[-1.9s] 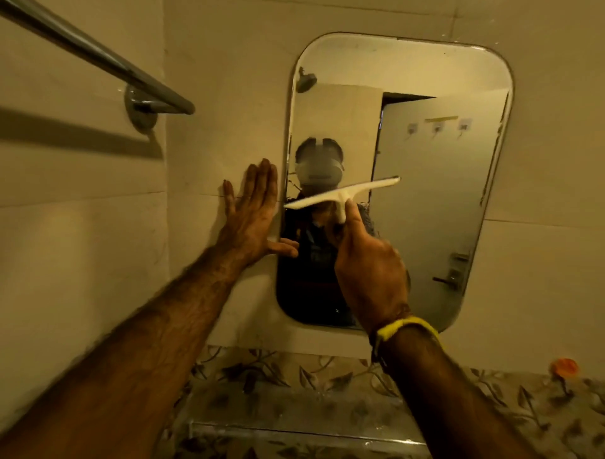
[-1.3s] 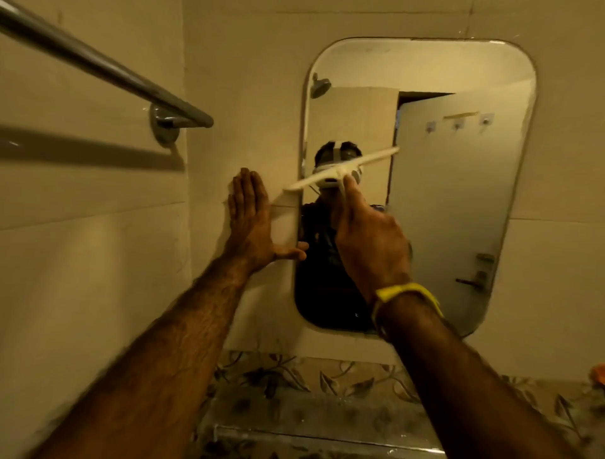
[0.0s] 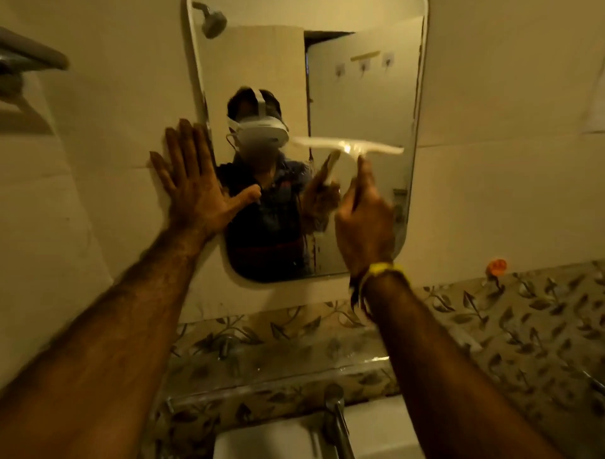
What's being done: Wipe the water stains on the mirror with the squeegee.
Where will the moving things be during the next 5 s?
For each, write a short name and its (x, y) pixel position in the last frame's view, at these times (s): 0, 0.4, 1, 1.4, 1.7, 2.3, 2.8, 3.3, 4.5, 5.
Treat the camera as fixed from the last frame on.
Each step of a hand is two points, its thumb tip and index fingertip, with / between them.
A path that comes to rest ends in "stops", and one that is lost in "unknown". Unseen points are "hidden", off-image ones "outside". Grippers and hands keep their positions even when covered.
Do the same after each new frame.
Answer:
white squeegee: (353, 149) (359, 197) (370, 159) (314, 147) (286, 191) (249, 153) (274, 157) (348, 133) (356, 222) (363, 203)
left hand: (263, 188)/(197, 132) (276, 201)/(210, 149) (275, 207)/(209, 151) (269, 216)/(205, 149) (263, 233)/(196, 149) (253, 229)/(183, 154) (270, 231)/(196, 153) (284, 234)/(210, 166) (286, 229)/(211, 170) (279, 245)/(213, 171)
right hand: (354, 179)/(369, 144) (360, 225)/(375, 196) (373, 178)/(384, 156) (315, 177)/(327, 140) (293, 231)/(297, 188) (254, 200)/(257, 149) (277, 200)/(280, 153) (352, 163)/(364, 130) (363, 236)/(364, 219) (366, 223)/(372, 202)

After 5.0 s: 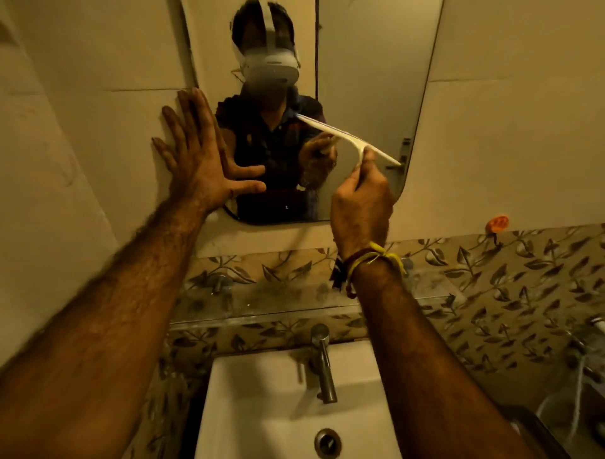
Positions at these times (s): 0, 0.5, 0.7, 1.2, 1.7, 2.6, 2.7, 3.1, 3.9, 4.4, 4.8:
white squeegee: (359, 144) (357, 139) (336, 146) (259, 110) (250, 109) (368, 144) (391, 118) (407, 139) (326, 230) (321, 189) (274, 183)
left hand: (269, 187)/(199, 101) (265, 191)/(195, 100) (258, 192)/(193, 96) (244, 195)/(179, 97) (248, 196)/(182, 100) (280, 205)/(208, 118) (281, 206)/(208, 120) (285, 210)/(212, 125) (277, 224)/(209, 140) (261, 231)/(204, 140) (245, 230)/(193, 140)
right hand: (359, 166)/(370, 143) (351, 172)/(366, 137) (333, 178)/(349, 141) (258, 158)/(267, 108) (262, 159)/(258, 108) (368, 175)/(379, 142) (390, 151)/(407, 120) (407, 163)/(416, 137) (329, 246)/(335, 225) (317, 222)/(333, 193) (279, 229)/(285, 190)

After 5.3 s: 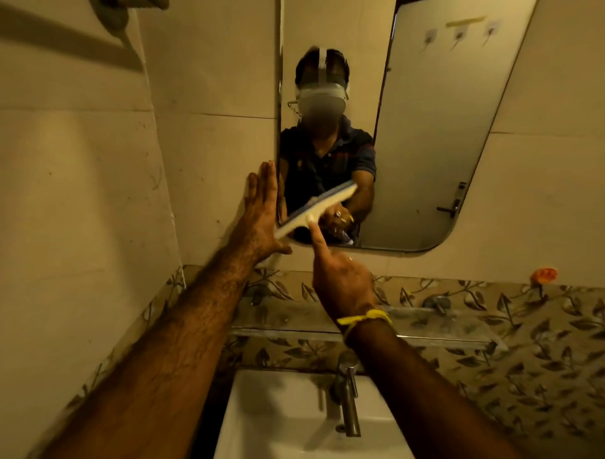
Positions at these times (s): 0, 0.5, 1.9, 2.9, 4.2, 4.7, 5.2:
white squeegee: (313, 214) (355, 247) (404, 226) (390, 196) (395, 102) (420, 31) (333, 238)
left hand: (298, 250)/(267, 165) (304, 257)/(268, 167) (333, 212)/(273, 134) (301, 189)/(262, 115) (316, 99)/(267, 50) (313, 114)/(274, 75) (298, 227)/(275, 191)
right hand: (325, 261)/(319, 223) (368, 289)/(362, 249) (400, 253)/(414, 221) (390, 212)/(400, 195) (390, 112)/(403, 72) (413, 60)/(440, 26) (325, 262)/(337, 234)

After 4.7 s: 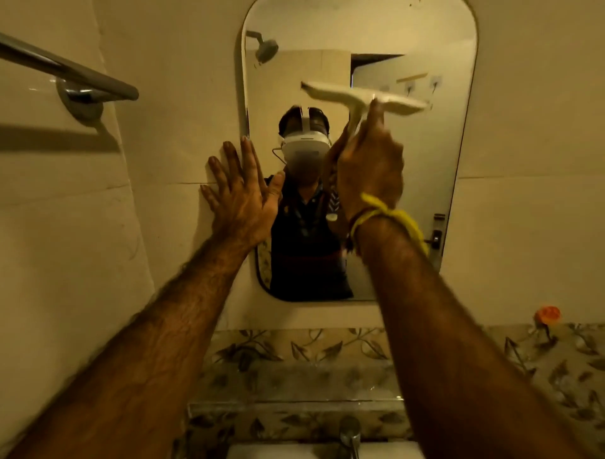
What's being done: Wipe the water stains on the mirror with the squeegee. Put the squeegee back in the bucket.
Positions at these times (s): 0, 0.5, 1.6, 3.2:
white squeegee: (369, 99) (313, 296) outside outside
left hand: (280, 177)/(242, 144) (277, 287)/(251, 252) outside outside
right hand: (366, 125)/(387, 94) (307, 323)/(318, 290) outside outside

